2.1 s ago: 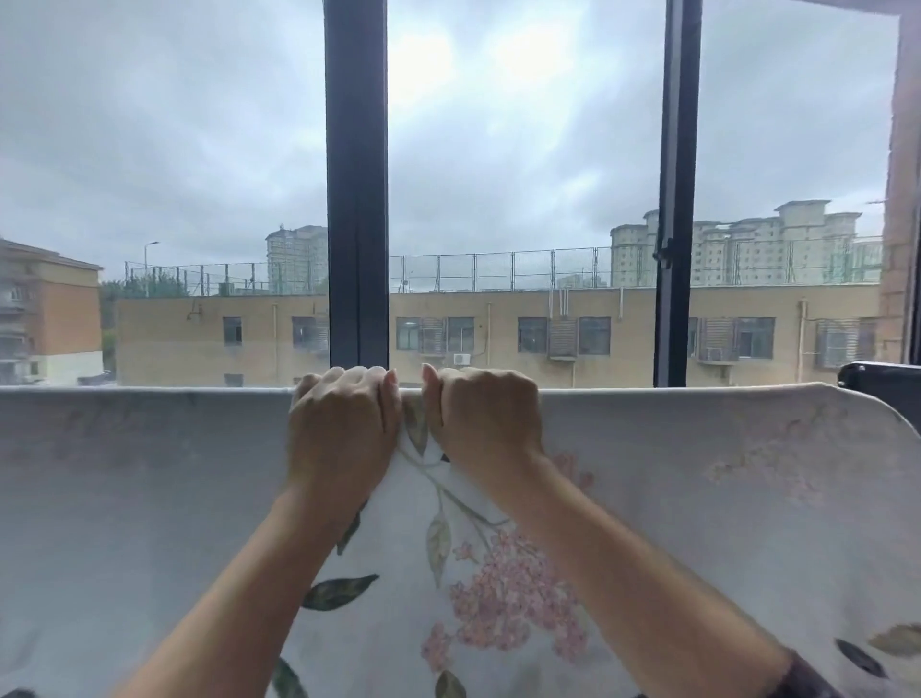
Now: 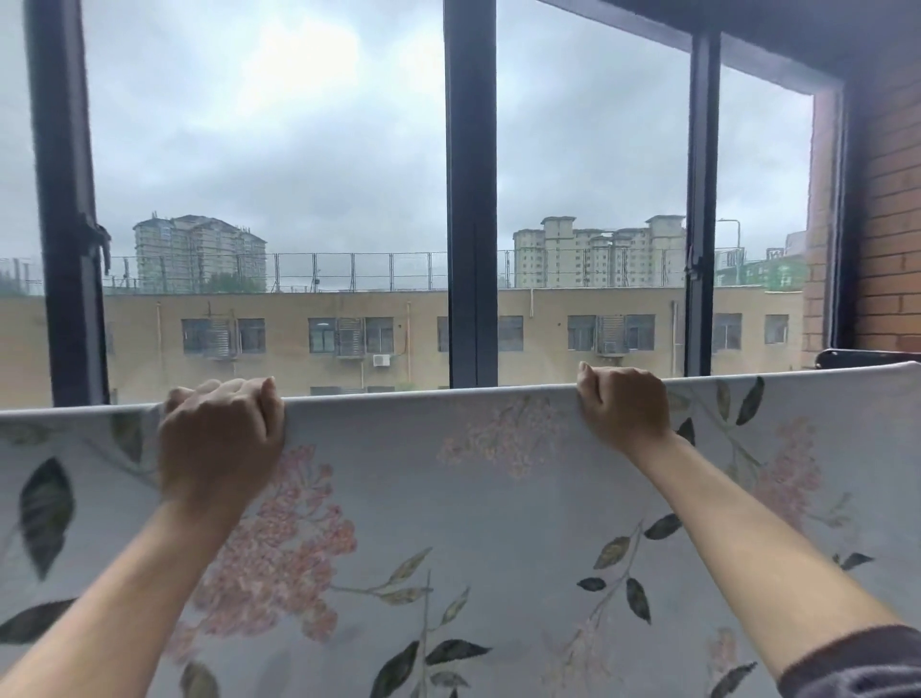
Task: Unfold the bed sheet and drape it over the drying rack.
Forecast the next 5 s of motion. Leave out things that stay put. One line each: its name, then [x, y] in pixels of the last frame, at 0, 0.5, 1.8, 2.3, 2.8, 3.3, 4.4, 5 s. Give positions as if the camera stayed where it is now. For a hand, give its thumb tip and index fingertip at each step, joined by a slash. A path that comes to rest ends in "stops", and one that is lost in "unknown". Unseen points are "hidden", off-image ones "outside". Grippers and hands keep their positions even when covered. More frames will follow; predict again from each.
floral bed sheet: [475, 540] [456, 550] [60, 670] outside outside outside outside hidden
left hand: [281, 376]/[263, 403] [264, 383]/[254, 426] outside outside outside outside outside outside
right hand: [586, 362]/[594, 403] [396, 373]/[409, 414] [166, 384]/[191, 435] outside outside outside outside outside

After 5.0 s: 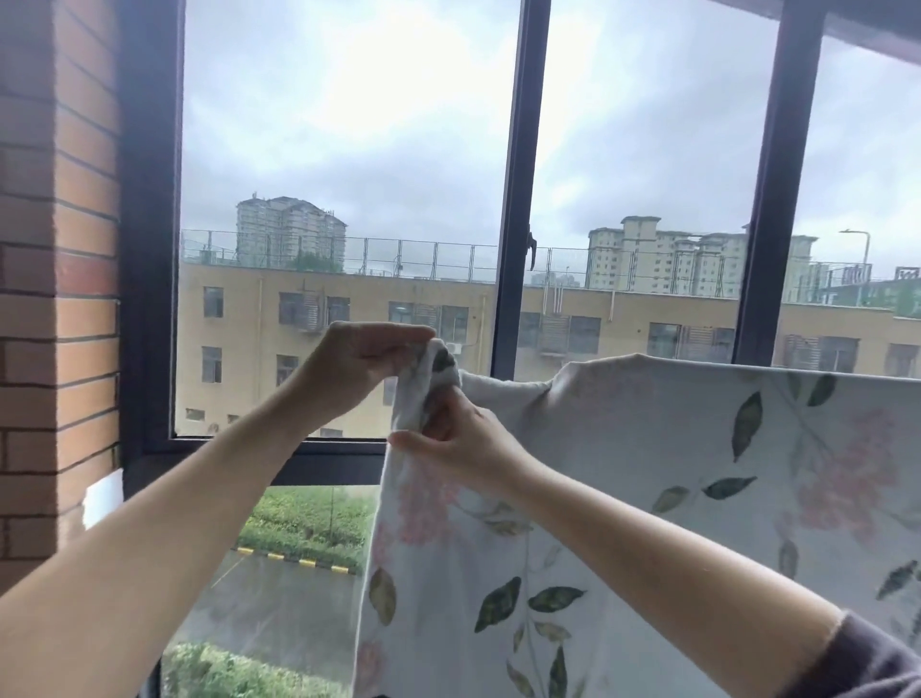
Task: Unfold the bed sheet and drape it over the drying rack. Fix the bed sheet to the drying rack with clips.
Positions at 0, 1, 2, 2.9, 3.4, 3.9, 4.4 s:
floral bed sheet: [662, 518] [707, 564] [731, 556] [740, 595] [736, 594] [743, 609] [743, 609]
large light blue clip: hidden hidden [504, 565] [505, 560] [477, 551] [536, 544] [583, 583]
left hand: [411, 359]/[428, 328] [468, 438]/[452, 437] [500, 434]/[490, 418] [474, 581]/[471, 536] [450, 601]/[424, 555] [517, 588]/[497, 522] outside/[509, 675]
right hand: [392, 435]/[413, 419] [494, 423]/[481, 430] [648, 440]/[645, 445] [607, 477]/[590, 482] [560, 501]/[557, 456] [543, 562]/[541, 527] [591, 590]/[597, 558]

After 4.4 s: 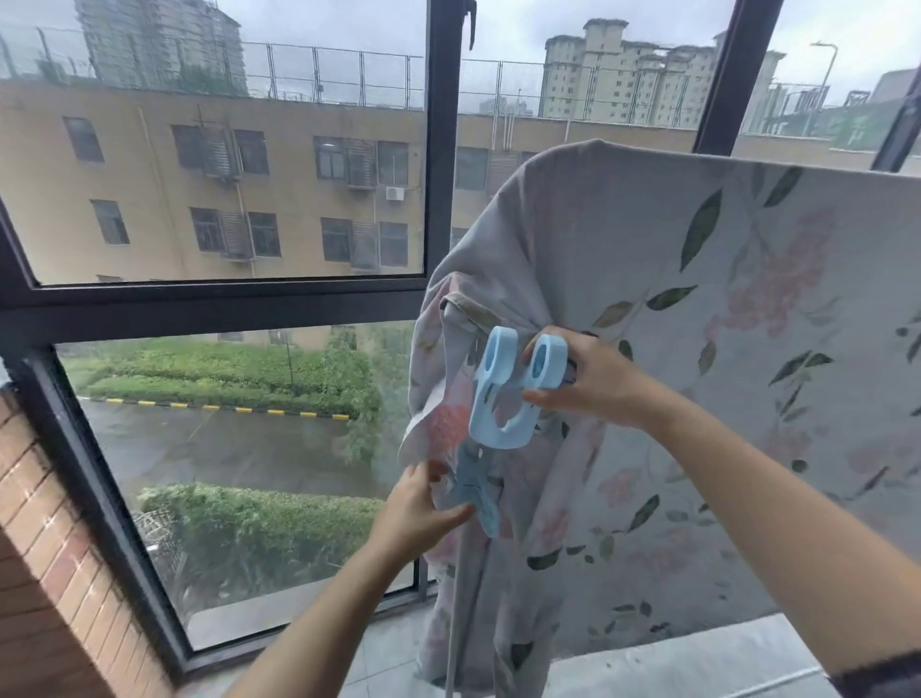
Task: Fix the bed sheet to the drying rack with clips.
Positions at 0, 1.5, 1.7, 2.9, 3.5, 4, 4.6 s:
floral bed sheet: [684, 389] [684, 389] [684, 389] [705, 407] [600, 363] [579, 357] [560, 347]
large light blue clip: [515, 389] [457, 429] [421, 431] [588, 419] [507, 242] [497, 228] [492, 219]
large light blue clip: [473, 486] [344, 427] [323, 405] [516, 440] [457, 282] [450, 275] [455, 261]
left hand: [476, 506]/[448, 474] [351, 477]/[323, 430] [332, 456]/[304, 408] [473, 327]/[440, 328] [231, 164]/[245, 162] [166, 146]/[183, 184] [197, 152]/[194, 166]
right hand: [523, 395]/[531, 366] [449, 401]/[430, 400] [417, 393]/[386, 406] [561, 382]/[556, 394] [461, 211]/[463, 224] [448, 184]/[444, 206] [455, 177]/[448, 199]

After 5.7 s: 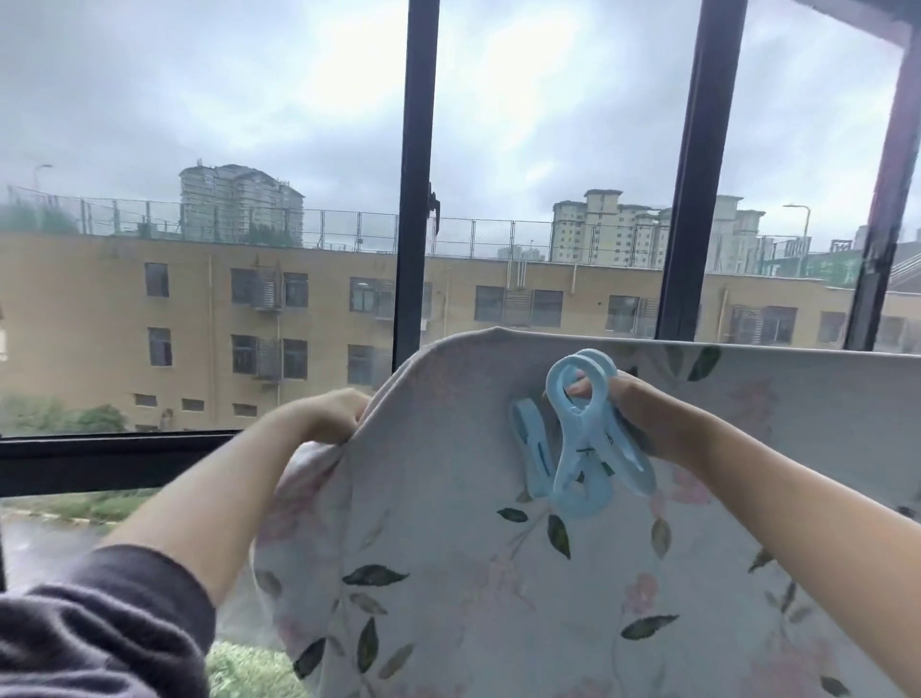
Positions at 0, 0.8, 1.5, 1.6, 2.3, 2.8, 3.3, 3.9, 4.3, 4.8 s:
floral bed sheet: [612, 525] [644, 531] [687, 568] stops
large light blue clip: [597, 425] [638, 461] [677, 620] [666, 638] outside [583, 658] [608, 573] [607, 330] [568, 270] [547, 312]
large light blue clip: [554, 463] [598, 503] [604, 641] [600, 651] outside [502, 695] [501, 641] [447, 420] [447, 423] [443, 427]
left hand: [371, 428]/[368, 431] [396, 459]/[408, 476] [605, 600]/[563, 573] [615, 635]/[577, 605] outside/[575, 694] [537, 697]/[533, 672] [517, 641]/[528, 611] [459, 419]/[453, 412] [463, 412]/[451, 412] [458, 411]/[444, 401]
right hand: [555, 395]/[562, 408] [594, 431]/[608, 441] [652, 578]/[617, 577] [646, 590]/[611, 586] [589, 668]/[569, 654] [614, 673]/[566, 621] [656, 579]/[602, 542] [658, 330]/[627, 283] [590, 246]/[575, 216] [546, 276]/[541, 266]

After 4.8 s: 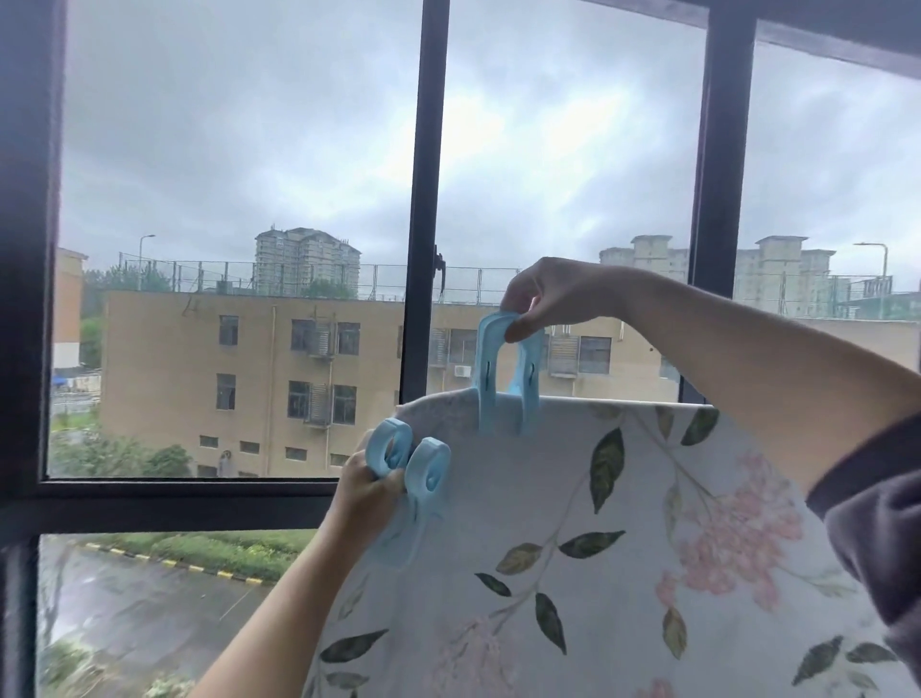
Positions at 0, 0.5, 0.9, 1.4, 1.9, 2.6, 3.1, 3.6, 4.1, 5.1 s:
floral bed sheet: [619, 554] [619, 554] [619, 554] [619, 554] [619, 554] [619, 554] [369, 681] outside [502, 678] [547, 660]
large light blue clip: [404, 486] [397, 499] [406, 622] outside outside outside outside outside outside outside
left hand: [415, 471]/[411, 459] [405, 491]/[395, 495] [399, 602]/[388, 604] outside outside outside/[266, 695] outside [81, 677]/[87, 660] [320, 666]/[323, 649] outside
right hand: [503, 338]/[502, 327] [504, 398]/[519, 377] [518, 634]/[502, 566] outside outside outside outside outside outside outside

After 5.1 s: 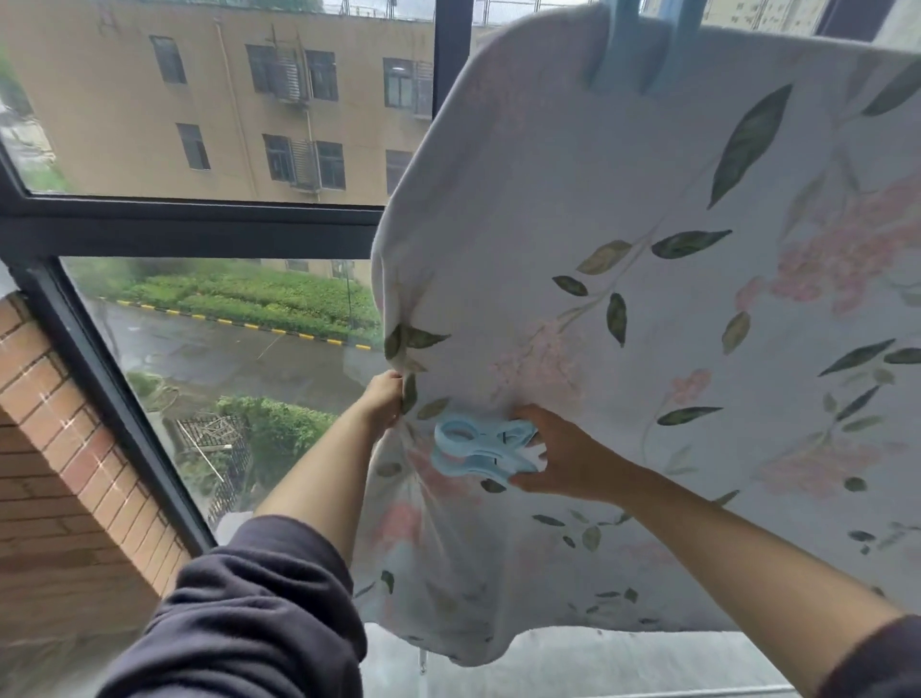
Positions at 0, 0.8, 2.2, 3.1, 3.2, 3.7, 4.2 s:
floral bed sheet: [655, 345] [670, 345] [558, 350] stops
large light blue clip: [485, 448] [556, 438] [718, 438] outside outside outside outside
left hand: [425, 390]/[427, 394] [398, 404]/[410, 407] [582, 462]/[558, 429] [834, 414]/[829, 361] [802, 425]/[784, 375] [827, 412]/[808, 387] outside
right hand: [504, 481]/[506, 418] [574, 475]/[582, 414] [721, 464]/[740, 434] outside outside outside outside

